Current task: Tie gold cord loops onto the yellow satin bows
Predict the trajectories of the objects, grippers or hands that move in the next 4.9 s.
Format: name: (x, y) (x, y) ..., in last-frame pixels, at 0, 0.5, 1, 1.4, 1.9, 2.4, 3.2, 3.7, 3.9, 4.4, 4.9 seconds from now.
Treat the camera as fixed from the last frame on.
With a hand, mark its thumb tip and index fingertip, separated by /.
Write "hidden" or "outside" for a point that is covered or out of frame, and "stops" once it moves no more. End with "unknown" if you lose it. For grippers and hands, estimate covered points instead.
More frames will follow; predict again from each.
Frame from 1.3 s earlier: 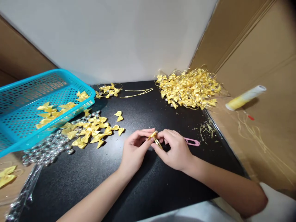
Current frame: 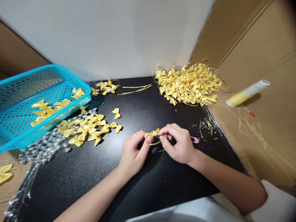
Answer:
yellow satin bow with gold cord loop: (154, 133) (154, 135) (153, 136) (157, 129) (211, 85) hidden hidden hidden hidden hidden hidden
left hand: (151, 137)/(150, 147) (152, 135)/(151, 148) (150, 135)/(154, 147) (147, 133)/(148, 147) (157, 143)/(152, 153) (157, 144)/(152, 153) (156, 144)/(151, 153) (152, 142)/(148, 150) stops
right hand: (161, 137)/(160, 140) (161, 135)/(163, 141) (160, 132)/(160, 141) (163, 127)/(165, 135) (207, 79)/(210, 83) (196, 86)/(196, 86) (215, 79)/(216, 82) (219, 88)/(216, 83) (219, 89)/(217, 83) (217, 85)/(214, 87) (217, 82)/(216, 77)

